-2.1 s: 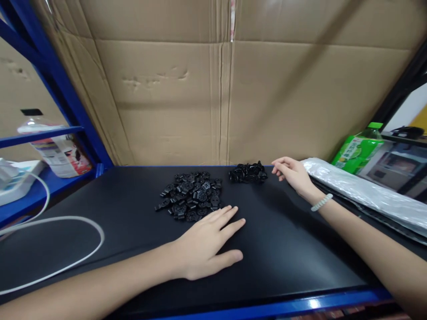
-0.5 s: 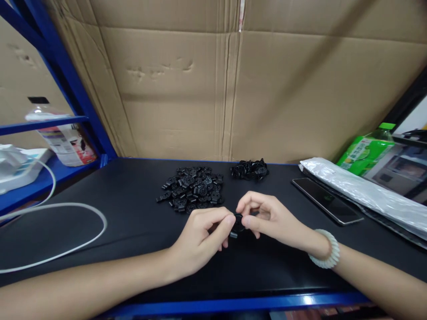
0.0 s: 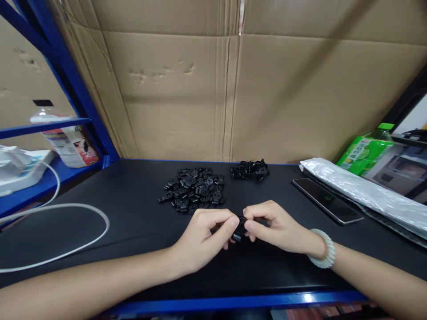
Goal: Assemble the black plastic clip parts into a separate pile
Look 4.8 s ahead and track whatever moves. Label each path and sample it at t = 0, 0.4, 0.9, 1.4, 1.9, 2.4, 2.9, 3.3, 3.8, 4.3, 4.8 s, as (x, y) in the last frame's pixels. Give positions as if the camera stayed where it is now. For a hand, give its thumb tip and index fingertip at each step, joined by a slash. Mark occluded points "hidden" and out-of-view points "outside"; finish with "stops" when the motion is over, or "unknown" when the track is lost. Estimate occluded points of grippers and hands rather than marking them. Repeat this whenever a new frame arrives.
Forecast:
black plastic clip: (240, 228) (240, 232) (241, 231) (182, 170) hidden hidden hidden hidden hidden hidden hidden
black plastic clip: hidden hidden hidden hidden hidden (263, 171) (237, 210) (238, 220) (239, 222) (235, 222) (186, 176)
left hand: (239, 219)/(233, 246) (241, 222)/(232, 250) (243, 222)/(242, 234) (183, 164)/(185, 166) (212, 189)/(218, 177) (235, 235)/(250, 231) (242, 217)/(231, 226) (236, 215)/(233, 236) (240, 217)/(235, 224) (238, 215)/(236, 212) (190, 171)/(191, 172)
right hand: (242, 226)/(255, 241) (242, 230)/(256, 244) (243, 230)/(258, 244) (244, 210)/(245, 222) (282, 159)/(280, 170) (264, 164)/(265, 168) (244, 208)/(239, 211) (238, 211)/(246, 225) (239, 212)/(249, 228) (237, 216)/(249, 231) (239, 213)/(239, 226)

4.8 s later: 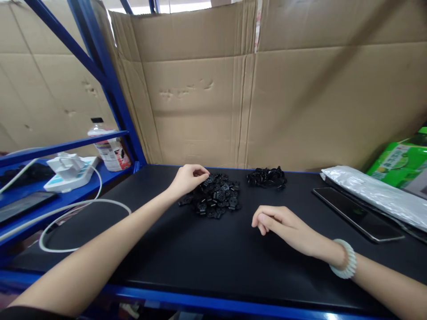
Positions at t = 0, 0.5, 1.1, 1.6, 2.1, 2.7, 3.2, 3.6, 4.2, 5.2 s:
black plastic clip: hidden hidden (275, 182) (260, 214) (256, 222) (255, 222) (254, 224) (253, 222) (233, 189) hidden
left hand: (209, 176)/(210, 177) (241, 214)/(250, 213) (256, 240)/(267, 235) (251, 214)/(251, 213) (254, 217)/(253, 212) (254, 217)/(251, 223) (254, 217)/(250, 223) (253, 215)/(250, 223) (232, 187)/(230, 192) (256, 245)/(266, 248)
right hand: (257, 218)/(257, 231) (293, 171)/(288, 177) (277, 185)/(277, 184) (260, 210)/(257, 215) (256, 214)/(254, 225) (256, 216)/(257, 227) (255, 217)/(254, 230) (254, 216)/(255, 228) (262, 205)/(253, 220) (276, 182)/(276, 181)

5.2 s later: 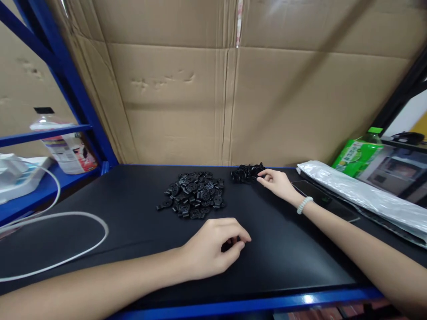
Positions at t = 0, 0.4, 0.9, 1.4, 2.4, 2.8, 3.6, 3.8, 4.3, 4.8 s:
black plastic clip: hidden (254, 177) (252, 183) (238, 215) (202, 183) (174, 179) hidden hidden hidden hidden
black plastic clip: hidden hidden hidden hidden hidden hidden hidden (250, 190) (240, 200) (241, 222)
left hand: (242, 243)/(251, 245) (242, 240)/(251, 244) (242, 224)/(244, 214) (243, 222)/(235, 217) (203, 180)/(204, 181) (173, 175)/(174, 177) (239, 251)/(248, 243) (240, 252)/(249, 247) (238, 220)/(238, 207) (243, 219)/(239, 225)
right hand: (259, 179)/(259, 178) (259, 178)/(259, 179) (258, 181)/(257, 182) (239, 214)/(244, 215) (246, 203)/(238, 217) (246, 202)/(240, 220) (251, 192)/(246, 190) (255, 196)/(252, 195) (252, 196)/(244, 200) (238, 213)/(245, 215)

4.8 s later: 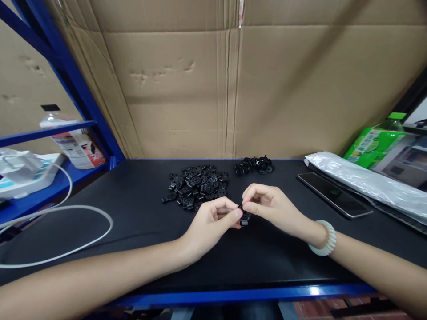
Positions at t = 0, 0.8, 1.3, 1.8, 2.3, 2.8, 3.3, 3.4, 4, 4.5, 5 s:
black plastic clip: (244, 215) (242, 213) (187, 169) hidden hidden hidden hidden hidden hidden hidden hidden
black plastic clip: hidden hidden hidden hidden hidden hidden (275, 178) (275, 176) (241, 203) (242, 206) (240, 211)
left hand: (246, 212)/(242, 218) (243, 211)/(245, 212) (198, 168)/(201, 162) (243, 235)/(255, 228) (243, 243)/(256, 238) (243, 244)/(255, 239) (245, 241)/(257, 238) (245, 241)/(257, 238) (239, 210)/(234, 200) (240, 214)/(242, 199) (239, 205)/(237, 209)
right hand: (241, 206)/(248, 208) (243, 204)/(255, 219) (249, 193)/(246, 206) (278, 165)/(275, 160) (245, 161)/(244, 158) (270, 157)/(266, 158) (277, 178)/(282, 179) (279, 173)/(285, 176) (244, 200)/(254, 201) (241, 210)/(248, 209) (242, 217)/(243, 214)

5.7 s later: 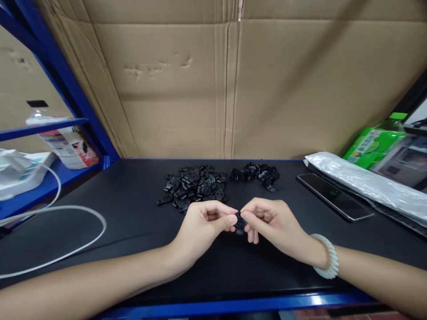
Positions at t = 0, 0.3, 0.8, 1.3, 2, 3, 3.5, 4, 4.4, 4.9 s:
black plastic clip: (240, 223) (233, 211) (177, 174) hidden hidden hidden hidden hidden hidden hidden
black plastic clip: hidden hidden hidden hidden (275, 172) (241, 215) (242, 222) (241, 222) (198, 165) hidden
left hand: (239, 219)/(239, 216) (232, 204)/(233, 203) (176, 168)/(181, 168) (239, 236)/(251, 235) (239, 234)/(251, 235) (240, 221)/(246, 208) (239, 219)/(246, 215) (239, 219)/(244, 214) (196, 164)/(200, 159) (214, 195)/(226, 193)
right hand: (241, 214)/(242, 223) (244, 209)/(239, 214) (249, 199)/(245, 210) (276, 175)/(274, 175) (281, 174)/(281, 171) (243, 218)/(243, 208) (243, 218)/(253, 225) (241, 216)/(249, 225) (252, 197)/(251, 212) (269, 175)/(267, 173)

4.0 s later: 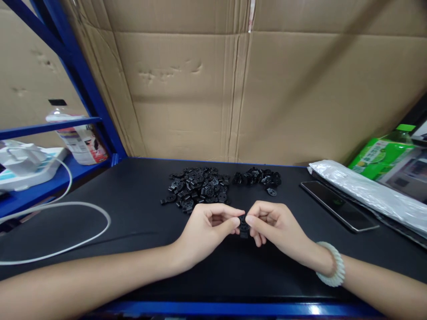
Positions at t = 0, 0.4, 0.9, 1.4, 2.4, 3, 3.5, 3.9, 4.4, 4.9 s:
black plastic clip: (244, 225) (205, 167) hidden hidden hidden hidden hidden hidden hidden hidden
black plastic clip: (272, 191) (272, 191) (272, 191) (270, 187) (243, 214) (246, 224) (243, 225) (242, 227) (243, 221) (240, 221)
left hand: (242, 222)/(247, 217) (203, 165)/(206, 161) (219, 197)/(230, 196) (239, 235)/(256, 238) (236, 211)/(242, 217) (241, 216)/(244, 230) (242, 218)/(243, 229) (238, 219)/(241, 230) (244, 217)/(241, 212) (241, 213)/(243, 211)
right hand: (244, 219)/(251, 229) (256, 201)/(254, 216) (273, 180)/(271, 178) (272, 184)/(270, 185) (243, 225)/(243, 211) (244, 212)/(255, 223) (241, 216)/(250, 224) (240, 218)/(249, 226) (243, 213)/(254, 225) (245, 213)/(248, 229)

